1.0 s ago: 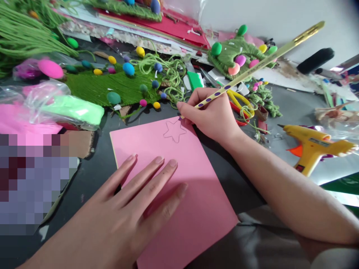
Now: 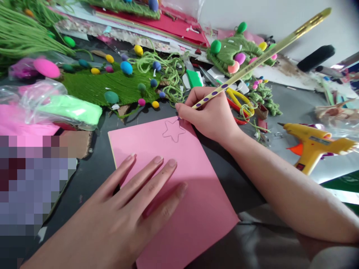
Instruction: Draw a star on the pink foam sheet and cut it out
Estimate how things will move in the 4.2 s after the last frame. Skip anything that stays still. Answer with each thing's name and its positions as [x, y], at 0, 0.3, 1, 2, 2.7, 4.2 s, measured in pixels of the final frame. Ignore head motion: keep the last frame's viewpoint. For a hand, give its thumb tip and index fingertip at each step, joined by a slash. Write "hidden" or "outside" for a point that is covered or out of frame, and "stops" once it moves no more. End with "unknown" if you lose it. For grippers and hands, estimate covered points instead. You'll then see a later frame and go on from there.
yellow pencil with purple dots: [247, 69] [248, 69] [250, 66] [246, 67] [246, 68] [237, 74]
left hand: [156, 229]/[186, 189] [156, 230]/[184, 190] [160, 236]/[185, 190] [157, 231]/[186, 190] [154, 231]/[184, 189] [75, 254]/[105, 171]
right hand: [176, 107]/[187, 111] [178, 106]/[188, 112] [178, 107]/[192, 114] [182, 109]/[189, 114] [182, 112]/[191, 117] [210, 77]/[210, 87]

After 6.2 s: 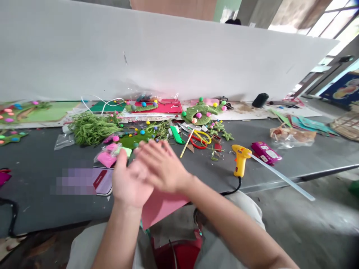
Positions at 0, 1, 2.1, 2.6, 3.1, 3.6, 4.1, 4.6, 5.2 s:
scissors with red and yellow handles: [197, 137] [197, 137] [197, 137] [197, 137] [197, 137] [197, 137] [195, 135] [211, 122] [213, 125]
right hand: [144, 176]/[142, 149] [193, 144]/[192, 143] [202, 137]/[200, 133] [203, 138]/[202, 141] [227, 119]/[221, 125] [199, 136]/[198, 133] [199, 142]/[202, 139] [199, 124]/[197, 128] [203, 125]/[203, 128]

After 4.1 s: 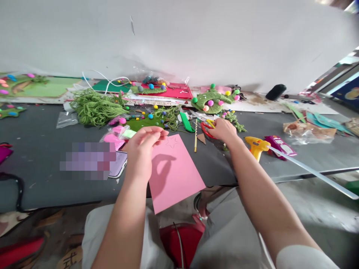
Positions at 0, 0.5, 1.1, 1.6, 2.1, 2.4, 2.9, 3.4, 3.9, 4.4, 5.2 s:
scissors with red and yellow handles: [206, 123] [230, 107] [233, 111] [231, 114] [227, 117] [228, 118] [239, 117] [231, 120] [223, 121] [229, 120] [230, 121]
left hand: [162, 131]/[161, 130] [183, 141]/[184, 143] [191, 150]/[192, 151] [198, 153]/[197, 153] [219, 139]/[218, 128] [206, 137]/[210, 139] [211, 140]/[215, 126] [204, 133]/[204, 130] [214, 139]/[205, 147] [206, 134]/[205, 137] [216, 137]/[213, 142]
right hand: [210, 130]/[213, 128] [217, 109]/[212, 115] [221, 110]/[219, 114] [226, 112]/[221, 121] [225, 113]/[218, 128] [227, 114]/[221, 128] [230, 113]/[229, 128] [217, 117]/[219, 131] [208, 121]/[213, 136] [219, 117]/[219, 134] [221, 116]/[222, 133]

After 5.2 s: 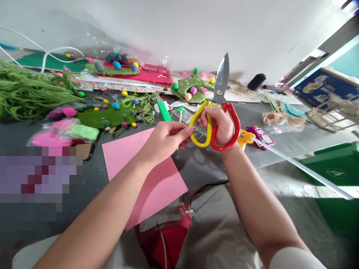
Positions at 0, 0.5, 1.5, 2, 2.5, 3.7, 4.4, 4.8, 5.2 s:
scissors with red and yellow handles: [218, 110] [213, 110] [215, 109] [219, 108] [213, 110] [207, 111] [211, 110] stops
left hand: [199, 132]/[196, 138] [188, 132]/[184, 142] [189, 131]/[183, 142] [194, 130]/[197, 131] [189, 132]/[182, 140] [202, 133]/[202, 142] [196, 131]/[195, 142] [202, 130]/[201, 139] [200, 131]/[200, 140]
right hand: [204, 104]/[207, 127] [199, 110]/[202, 129] [200, 109]/[203, 128] [207, 104]/[210, 126] [198, 111]/[202, 130] [205, 105]/[212, 124] stops

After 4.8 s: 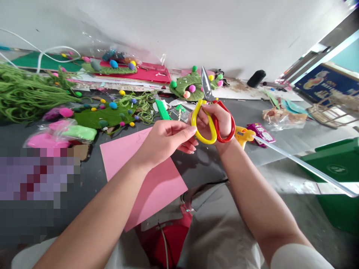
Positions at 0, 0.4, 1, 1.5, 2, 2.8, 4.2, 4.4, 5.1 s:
pink foam sheet: [148, 177] [148, 177] [148, 177] [148, 177] [148, 177] [148, 177] [147, 171] [149, 169] [133, 159]
scissors with red and yellow handles: [211, 108] [210, 107] [212, 106] [213, 106] [214, 107] [186, 114] [194, 122] [199, 118] [203, 140]
left hand: [200, 129]/[199, 137] [198, 130]/[199, 139] [196, 129]/[197, 139] [196, 130]/[196, 136] [189, 127]/[188, 125] [132, 158]/[125, 178] unknown
right hand: [202, 102]/[209, 122] [203, 102]/[209, 123] [203, 101]/[208, 123] [204, 102]/[211, 121] [210, 100]/[216, 121] [175, 128]/[186, 132] [174, 148]/[186, 142] [178, 142]/[190, 137] [194, 151]/[206, 154]

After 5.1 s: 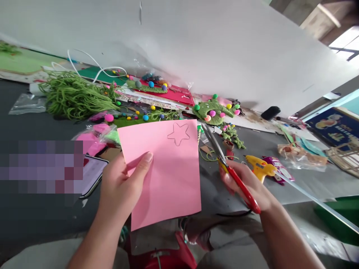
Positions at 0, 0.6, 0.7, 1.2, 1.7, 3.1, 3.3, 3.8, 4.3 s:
scissors with red and yellow handles: [227, 166] [220, 176] stops
right hand: [219, 175]/[228, 180] [209, 189]/[227, 190] [209, 189]/[227, 190] [210, 192]/[226, 191] [210, 189]/[224, 190] [209, 187]/[227, 189] stops

